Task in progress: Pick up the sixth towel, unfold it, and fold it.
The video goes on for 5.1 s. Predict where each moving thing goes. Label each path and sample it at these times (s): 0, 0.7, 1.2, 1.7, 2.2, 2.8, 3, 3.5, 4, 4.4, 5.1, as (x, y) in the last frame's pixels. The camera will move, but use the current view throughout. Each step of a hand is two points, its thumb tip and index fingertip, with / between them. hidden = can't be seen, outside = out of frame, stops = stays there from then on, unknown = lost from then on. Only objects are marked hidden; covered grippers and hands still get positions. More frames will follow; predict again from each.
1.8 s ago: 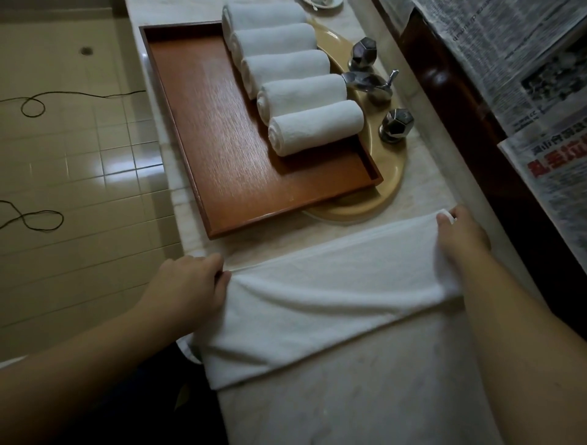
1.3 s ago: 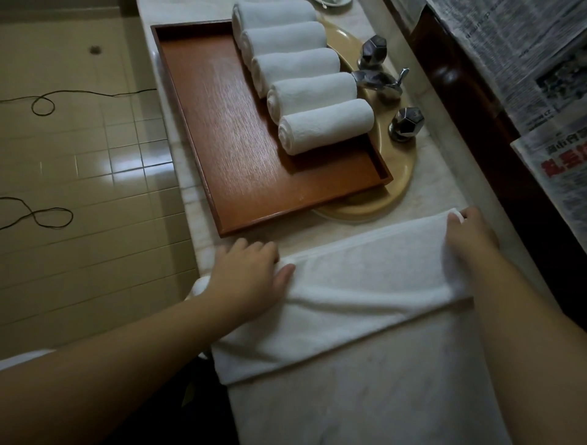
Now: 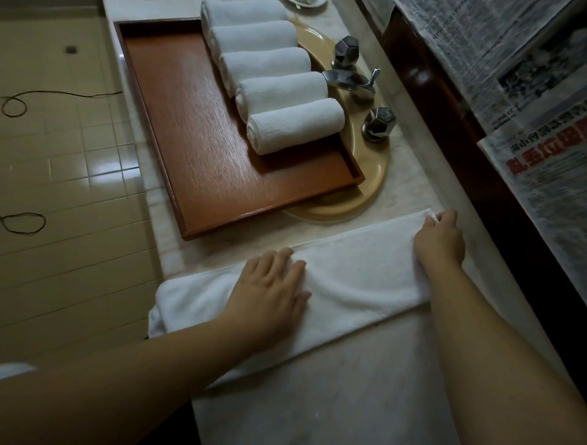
white hand towel: (307, 294) (303, 291) (311, 294) (312, 290) (315, 292) (311, 289) (320, 286) (327, 287) (328, 288) (328, 288) (315, 309)
left hand: (306, 289)/(297, 263) (303, 332)/(282, 256) (303, 347)/(280, 260) (309, 347)/(282, 255) (308, 347)/(283, 256) (303, 346)/(285, 257) (298, 341)/(286, 264) (290, 347)/(277, 269) (292, 347)/(278, 269) (276, 312)/(269, 259) (198, 325)/(205, 288)
right hand: (433, 217)/(436, 223) (350, 235)/(381, 211) (368, 230)/(401, 216) (400, 222)/(431, 212) (412, 236)/(441, 235) (353, 242)/(390, 232) (385, 233)/(417, 227) (387, 232)/(422, 222) (389, 237)/(412, 219) (352, 269)/(380, 255) (186, 388)/(217, 384)

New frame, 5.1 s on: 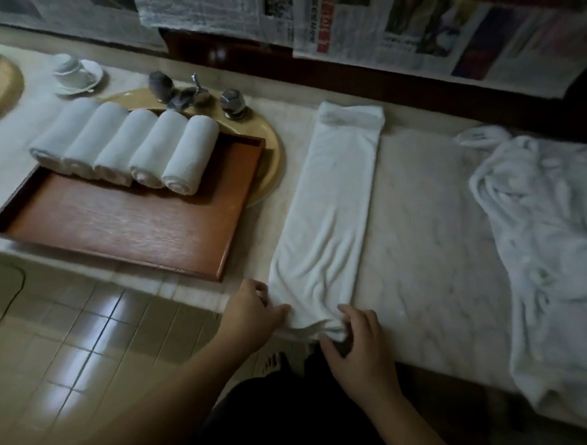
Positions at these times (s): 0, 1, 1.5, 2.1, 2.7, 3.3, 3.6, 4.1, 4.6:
white hand towel: (328, 220) (334, 237) (332, 235) (334, 225) (336, 226) (337, 224) (336, 228) (336, 222) (339, 231)
left hand: (288, 305)/(265, 288) (291, 308)/(282, 306) (292, 308)/(283, 300) (292, 300)/(275, 284) (348, 317)/(298, 273) (356, 323)/(298, 273) (354, 324)/(298, 274) (353, 314)/(298, 263) (281, 334)/(291, 311)
right hand: (323, 336)/(334, 314) (351, 358)/(361, 356) (355, 290)/(353, 263) (324, 222)/(327, 197) (312, 203)/(322, 178) (297, 210)/(316, 184) (318, 167)/(335, 153) (334, 231)/(349, 203) (351, 360)/(342, 325)

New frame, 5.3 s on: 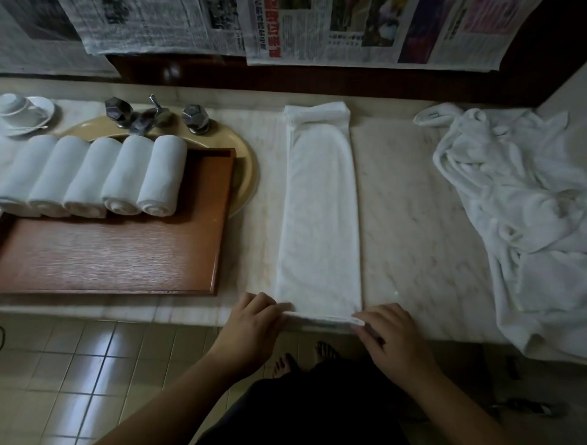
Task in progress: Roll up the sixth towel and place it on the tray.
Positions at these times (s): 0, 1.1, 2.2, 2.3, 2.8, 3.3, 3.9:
white hand towel: (320, 220) (319, 215) (319, 211) stops
left hand: (283, 316)/(292, 306) (286, 315)/(291, 304) (309, 313)/(316, 299) (311, 314)/(318, 301) (308, 291)/(305, 290) (299, 298)/(297, 286) (288, 284)/(289, 281)
right hand: (356, 323)/(354, 319) (354, 315)/(348, 311) (339, 306)/(334, 299) (340, 308)/(335, 303) (350, 302)/(349, 301) (363, 312)/(346, 299) (359, 293)/(349, 286)

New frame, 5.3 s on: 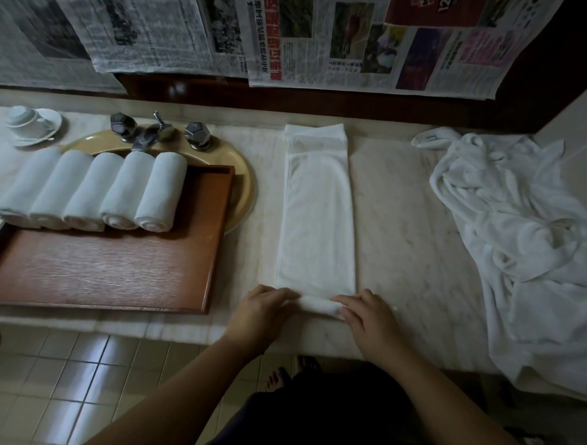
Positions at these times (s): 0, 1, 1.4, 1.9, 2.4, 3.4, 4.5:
white hand towel: (316, 225) (317, 220) (318, 219) (319, 218) (319, 213) stops
left hand: (294, 304)/(298, 295) (285, 294)/(289, 280) (288, 281)/(296, 265) (301, 302)/(307, 284) (303, 267)/(299, 269) (292, 270)/(289, 272) (305, 257)/(290, 259)
right hand: (343, 309)/(334, 300) (351, 301)/(345, 292) (351, 293)/(340, 277) (343, 310)/(329, 289) (339, 275)/(341, 272) (348, 279)/(346, 265) (343, 266)/(346, 263)

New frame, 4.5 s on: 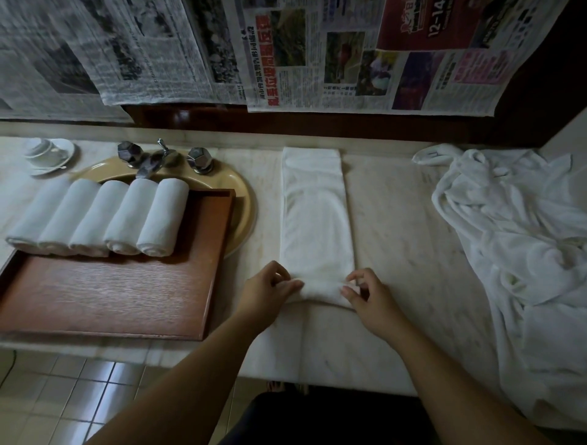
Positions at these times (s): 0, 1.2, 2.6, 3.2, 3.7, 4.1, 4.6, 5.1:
white hand towel: (316, 232) (313, 232) (311, 220) (314, 218) stops
left hand: (302, 282)/(287, 283) (290, 297)/(281, 288) (293, 261)/(283, 252) (289, 259)/(284, 251) (289, 248)/(282, 242) (293, 263)/(291, 246) (289, 245)/(273, 243) (290, 257)/(296, 247)
right hand: (341, 290)/(344, 286) (348, 299)/(346, 289) (352, 265)/(348, 262) (347, 267)/(346, 257) (348, 254)/(345, 246) (342, 269)/(342, 250) (339, 251)/(339, 250) (332, 265)/(338, 251)

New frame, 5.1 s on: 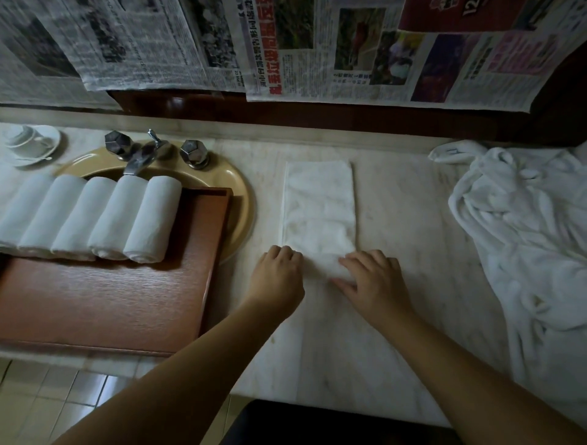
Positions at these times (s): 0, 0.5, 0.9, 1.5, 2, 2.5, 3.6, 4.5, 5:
white hand towel: (319, 225) (317, 239) (316, 245) (315, 248) (315, 240) (313, 242) (319, 242) (323, 241) (324, 251)
left hand: (290, 269)/(297, 257) (313, 293)/(308, 273) (308, 277)/(296, 263) (292, 301)/(298, 274) (295, 260)/(281, 252) (286, 288)/(282, 258) (293, 272)/(288, 245) (292, 267)/(288, 240) (297, 253)/(290, 243)
right hand: (336, 278)/(343, 262) (329, 296)/(331, 273) (334, 282)/(337, 272) (341, 308)/(346, 279) (345, 267)/(348, 274) (343, 293)/(343, 267) (347, 277)/(351, 256) (342, 280)/(349, 251) (348, 265)/(350, 249)

